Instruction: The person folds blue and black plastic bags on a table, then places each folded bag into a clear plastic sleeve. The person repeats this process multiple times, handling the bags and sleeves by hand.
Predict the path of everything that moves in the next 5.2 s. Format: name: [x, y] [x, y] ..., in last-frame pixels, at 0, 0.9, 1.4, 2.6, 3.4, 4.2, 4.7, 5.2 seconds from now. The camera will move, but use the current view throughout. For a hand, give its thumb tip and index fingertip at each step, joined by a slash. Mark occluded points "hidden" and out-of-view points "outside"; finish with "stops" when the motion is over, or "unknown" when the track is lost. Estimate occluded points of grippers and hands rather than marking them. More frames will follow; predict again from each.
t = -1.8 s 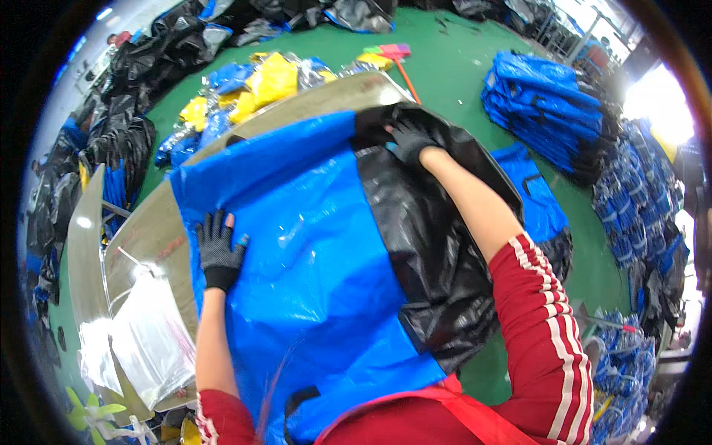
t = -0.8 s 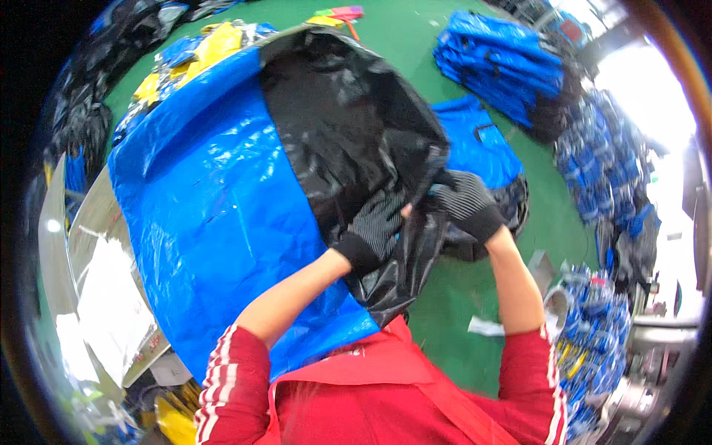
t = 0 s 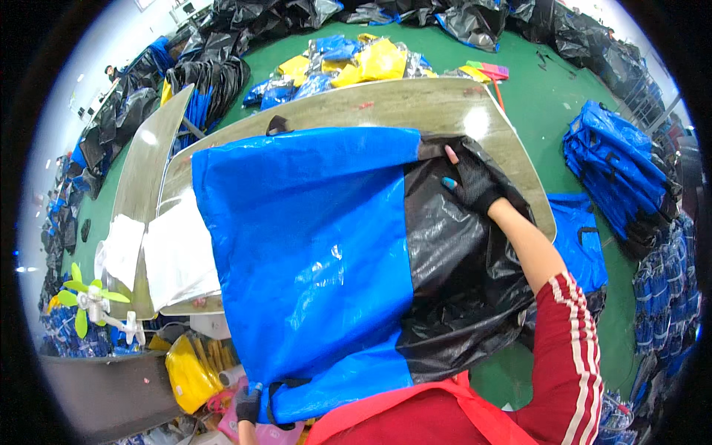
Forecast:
blue and black plastic bag: [362, 261] [391, 264] [389, 275] [399, 238] [390, 225] [377, 222] [397, 216] [405, 232]
left hand: [247, 378]/[236, 368] [295, 209]/[298, 192] [292, 207]/[281, 188] [411, 203]/[413, 166] [316, 265]/[335, 262] [268, 253]/[257, 226] [384, 231]/[383, 199] [447, 257]/[463, 238]
right hand: [441, 177]/[438, 142] [467, 249]/[447, 236] [473, 224]/[466, 199] [506, 217]/[497, 178] [478, 214]/[483, 212] [479, 212]/[493, 205] [455, 251]/[453, 218] [496, 225]/[499, 222]

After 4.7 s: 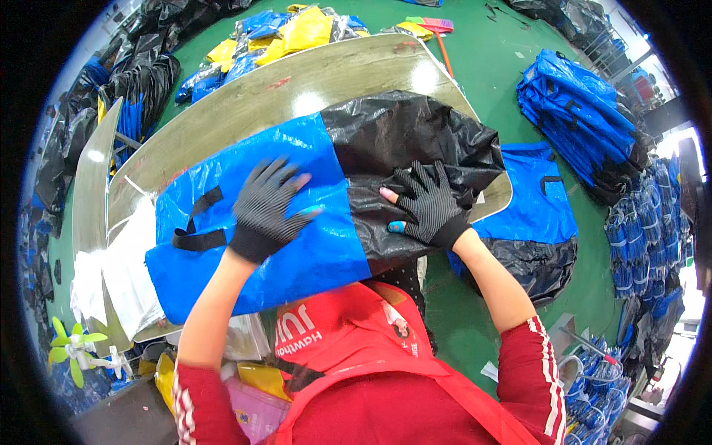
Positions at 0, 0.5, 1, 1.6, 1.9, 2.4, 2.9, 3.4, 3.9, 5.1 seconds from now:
blue and black plastic bag: [323, 200] [332, 218] [330, 221] [332, 227] [327, 223] [338, 216] [284, 247] [268, 250] [269, 247] [346, 208]
left hand: [311, 219]/[306, 185] [386, 235]/[400, 212] [265, 281]/[266, 258] [195, 273]/[177, 267] [380, 221]/[366, 177] [412, 220]/[385, 168] [278, 250]/[274, 213] [282, 252]/[271, 220] [192, 274]/[162, 273] [372, 221]/[377, 180]
right hand: [395, 227]/[387, 191] [433, 198]/[438, 193] [397, 140]/[407, 139] [402, 152]/[419, 152] [402, 153]/[412, 147] [490, 167]/[502, 155] [314, 244]/[314, 196] [308, 203]/[322, 164] [256, 254]/[252, 216] [304, 302]/[294, 273]

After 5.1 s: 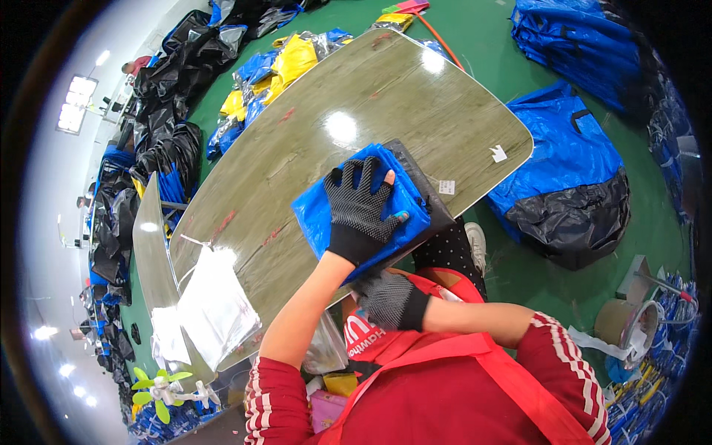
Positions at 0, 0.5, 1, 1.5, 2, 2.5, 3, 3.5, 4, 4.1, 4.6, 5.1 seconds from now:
blue and black plastic bag: [373, 206] [378, 214] [388, 196] [400, 200] [462, 147] [394, 278] [356, 313] [365, 308] [365, 313] [371, 312] [392, 301] [396, 302]
clear plastic sleeve: [217, 306] [217, 306] [217, 306] [222, 311] [226, 298] [278, 249] [283, 238] [296, 224] [322, 228] [326, 229] [368, 229] [369, 244]
left hand: [401, 210]/[392, 171] [383, 193]/[387, 162] [367, 241]/[364, 233] [227, 286]/[224, 287] [244, 262]/[246, 263] [301, 249]/[299, 249] [330, 283]/[322, 281] [331, 287]/[324, 275] [318, 287]/[317, 275] [325, 293]/[324, 281] [354, 313]/[361, 305] [339, 324]/[337, 315]
right hand: [359, 301]/[344, 276] [400, 250]/[397, 201] [422, 206]/[420, 192] [426, 190]/[427, 185] [495, 149]/[494, 134] [423, 260]/[419, 236] [363, 235]/[369, 240] [368, 249]/[377, 252] [404, 274]/[402, 260] [406, 226]/[400, 223] [428, 304]/[434, 298] [432, 299]/[432, 267]

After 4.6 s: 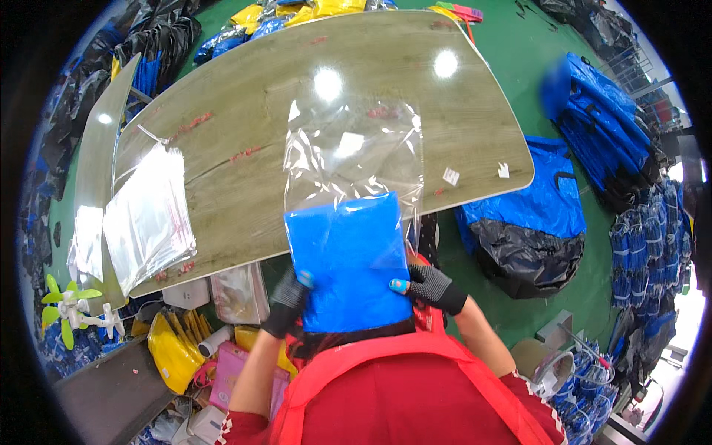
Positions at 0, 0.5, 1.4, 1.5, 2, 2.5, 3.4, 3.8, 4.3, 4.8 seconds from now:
blue and black plastic bag: [350, 267] [357, 269] [350, 272] [346, 276] [363, 271] [361, 275] [366, 274] [379, 280] [351, 262] [358, 252]
clear plastic sleeve: [353, 184] [351, 201] [348, 226] [342, 228] [363, 238] [354, 232] [368, 262] [384, 295] [351, 270] [358, 259]
left hand: [306, 267]/[311, 261] [288, 275]/[285, 265] [299, 324]/[301, 264] [290, 315]/[293, 249] [330, 285]/[322, 259] [309, 274]/[308, 270] [327, 311]/[332, 285] [328, 237]/[306, 194] [290, 192]/[298, 186] [290, 165]/[288, 171]
right hand: [392, 281]/[393, 277] [400, 277]/[402, 246] [395, 321]/[392, 279] [396, 326]/[389, 280] [396, 279]/[395, 256] [403, 265]/[392, 251] [407, 301]/[409, 265] [433, 175]/[407, 171] [396, 158]/[384, 159] [410, 135]/[407, 145]

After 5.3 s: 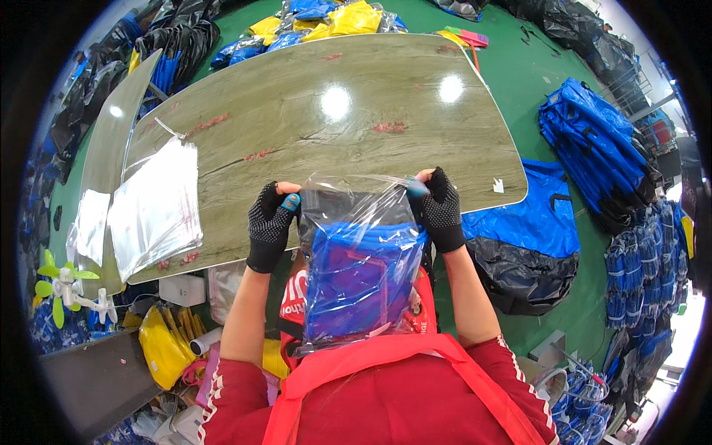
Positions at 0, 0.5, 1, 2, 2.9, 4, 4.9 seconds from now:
blue and black plastic bag: [358, 265] [373, 281] [390, 215] [376, 88] [353, 251] [347, 240] [357, 237]
clear plastic sleeve: [358, 258] [370, 273] [390, 221] [371, 76] [352, 234] [343, 217] [355, 215]
thin adhesive backing strip: hidden hidden hidden hidden hidden [324, 127] [375, 124]
left hand: [292, 202]/[296, 193] [330, 241]/[335, 205] [329, 190]/[346, 174] [209, 98]/[210, 76] [306, 181]/[306, 180] [256, 161]/[274, 159] [278, 160]/[288, 161]
right hand: [415, 189]/[416, 184] [393, 218]/[396, 192] [449, 117]/[424, 96] [530, 63]/[520, 45] [385, 170]/[394, 178] [403, 28]/[401, 36] [387, 41]/[389, 43]

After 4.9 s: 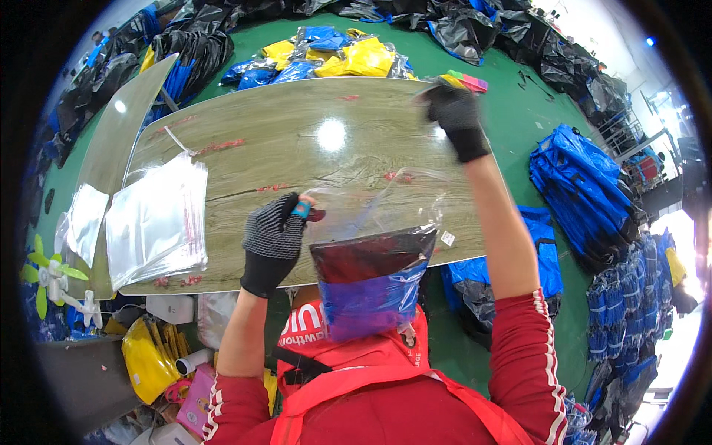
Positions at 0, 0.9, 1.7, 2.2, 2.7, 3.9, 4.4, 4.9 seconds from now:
blue and black plastic bag: [370, 281] [356, 277] [392, 286] [378, 290] [401, 64] hidden hidden hidden
clear plastic sleeve: [370, 261] [352, 266] [392, 284] [379, 288] [401, 64] hidden hidden hidden
blue and black plastic bag: [495, 278] [495, 278] [495, 278] [495, 278] [525, 268] [405, 230] [400, 249] [382, 223]
thin adhesive backing strip: [394, 178] [535, 98] hidden hidden hidden hidden hidden hidden
left hand: [304, 203]/[310, 203] [259, 206]/[273, 203] [277, 238]/[289, 219] [339, 242]/[315, 217] [316, 122]/[344, 129] [244, 316]/[234, 306] [258, 260]/[249, 231] [405, 215]/[411, 187]
right hand: [415, 101]/[416, 101] [527, 106]/[520, 105] [473, 273]/[460, 252] [422, 250]/[445, 225] [531, 249]/[530, 258] [513, 201]/[520, 197] [504, 180]/[506, 173] [478, 145]/[488, 126]

